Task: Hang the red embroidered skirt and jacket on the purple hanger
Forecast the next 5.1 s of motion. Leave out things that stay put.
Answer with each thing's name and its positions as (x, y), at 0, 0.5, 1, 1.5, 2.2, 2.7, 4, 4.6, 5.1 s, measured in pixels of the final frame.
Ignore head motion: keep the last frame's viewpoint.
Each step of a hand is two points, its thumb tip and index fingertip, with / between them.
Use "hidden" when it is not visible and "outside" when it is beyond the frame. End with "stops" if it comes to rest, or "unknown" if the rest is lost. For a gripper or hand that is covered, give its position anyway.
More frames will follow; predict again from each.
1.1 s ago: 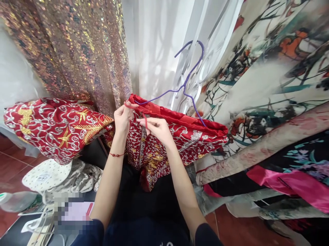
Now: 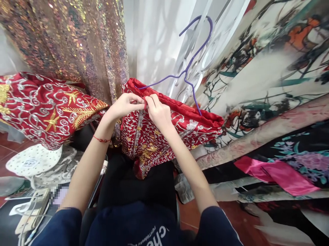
red embroidered skirt: (162, 135) (161, 133) (160, 134) (159, 133) (158, 131) (164, 127) (161, 130) (160, 137) (160, 137)
red and gold embroidered jacket: (49, 109) (49, 109) (49, 109) (49, 109) (49, 109) (49, 109) (49, 109) (18, 113) (23, 113)
left hand: (145, 107)/(144, 107) (133, 92)/(133, 93) (132, 85)/(131, 86) (131, 84)/(129, 85) (137, 90)/(138, 85) (129, 87)/(131, 89) (131, 105)/(127, 89) (86, 128)/(89, 128) (69, 121)/(79, 122)
right hand: (148, 102)/(144, 99) (157, 99)/(152, 98) (156, 105)/(153, 104) (156, 107)/(155, 107) (189, 115)/(195, 114) (222, 109)/(222, 113) (209, 109)/(213, 105) (56, 124)/(53, 125) (38, 63)/(39, 68)

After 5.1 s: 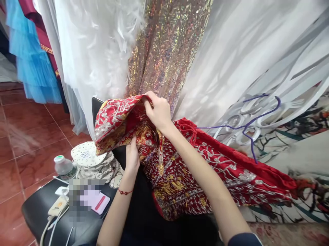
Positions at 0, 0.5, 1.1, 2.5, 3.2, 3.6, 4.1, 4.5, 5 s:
red embroidered skirt: (206, 174) (206, 174) (206, 174) (206, 174) (206, 174) (206, 174) (206, 174) (223, 177) (222, 179)
red and gold embroidered jacket: (131, 126) (156, 130) (152, 157) (161, 135) (174, 133) (171, 153) (185, 152) (196, 151) (200, 150)
left hand: (136, 133)/(139, 135) (152, 136)/(152, 137) (156, 151)/(152, 144) (163, 135)/(165, 134) (155, 124)/(155, 122) (178, 138)/(176, 125) unknown
right hand: (146, 99)/(141, 99) (176, 103)/(175, 103) (154, 134)/(146, 112) (182, 96)/(178, 90) (213, 100)/(209, 93) (197, 117)/(194, 121) (245, 128)/(235, 125) (258, 152)/(249, 155) (247, 146)/(236, 145)

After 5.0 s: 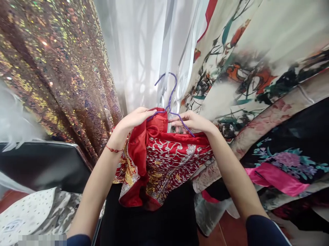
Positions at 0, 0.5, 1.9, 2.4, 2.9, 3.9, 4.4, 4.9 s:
red embroidered skirt: (170, 161) (172, 157) (163, 161) (162, 160) (163, 163) (166, 155) stops
red and gold embroidered jacket: (135, 150) (135, 141) (118, 141) (118, 137) (117, 137) (140, 121) (157, 123) (153, 127)
left hand: (158, 111)/(158, 120) (157, 124)/(150, 116) (106, 116)/(105, 114) (112, 117)/(108, 109) (103, 110)/(99, 110) (123, 117)/(119, 114) (120, 124)/(120, 130) (165, 128)/(160, 131)
right hand: (170, 126)/(168, 126) (172, 123)/(174, 126) (183, 123)/(185, 130) (179, 127)/(177, 131) (174, 139)/(172, 142) (203, 129)/(200, 128) (210, 140)/(208, 137) (202, 153)/(205, 148)

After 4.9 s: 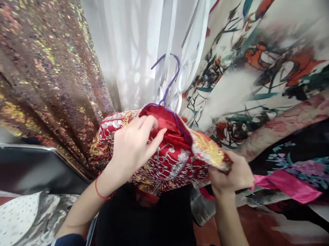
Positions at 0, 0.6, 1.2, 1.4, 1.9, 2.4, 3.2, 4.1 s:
red and gold embroidered jacket: (149, 126) (149, 134) (148, 138) (152, 140) (153, 143) (160, 142) (158, 141) (154, 142)
left hand: (164, 131)/(158, 133) (185, 123)/(178, 117) (182, 111)/(187, 104) (175, 119)/(182, 111) (170, 154)/(164, 150) (158, 144)/(158, 143) (149, 154)/(149, 153) (128, 171)/(128, 167)
right hand: (205, 156)/(209, 149) (217, 159)/(216, 157) (202, 163)/(196, 167) (174, 166)/(172, 160) (211, 124)/(194, 127) (219, 142)/(220, 147) (212, 179)/(215, 194) (161, 159)/(173, 146)

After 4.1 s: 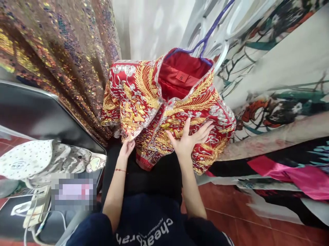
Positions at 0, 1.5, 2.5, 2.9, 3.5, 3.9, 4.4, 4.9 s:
left hand: (131, 138)/(131, 134) (144, 148)/(146, 148) (147, 165)/(143, 164) (148, 164)/(143, 168) (145, 167)/(145, 166) (147, 166)/(148, 162) stops
right hand: (167, 131)/(184, 119) (158, 146)/(155, 145) (151, 163)/(151, 165) (151, 169)/(152, 171) stops

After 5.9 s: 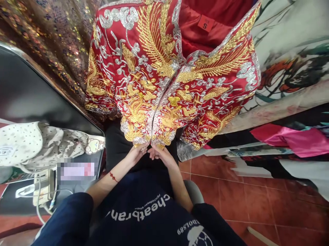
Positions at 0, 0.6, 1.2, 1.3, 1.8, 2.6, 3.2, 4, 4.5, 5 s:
red and gold embroidered jacket: (166, 89) (168, 91) (167, 89) (168, 89) (168, 90) (170, 85) (172, 93) (177, 88) (169, 89) (168, 82)
left hand: (150, 144)/(147, 143) (150, 145)/(151, 143) (150, 145)/(149, 143) (150, 145)/(148, 142) (149, 145)/(146, 147) (156, 116)/(154, 119) (156, 116)/(153, 120) (134, 61)/(123, 50) outside/(127, 6) outside/(114, 22)
right hand: (153, 147)/(152, 153) (151, 146)/(150, 149) (151, 144)/(152, 151) (151, 144)/(151, 150) (157, 130)/(155, 135) (163, 108)/(156, 113) (185, 56)/(169, 66) (196, 64)/(183, 83) (247, 75)/(239, 78) (248, 59)/(231, 75)

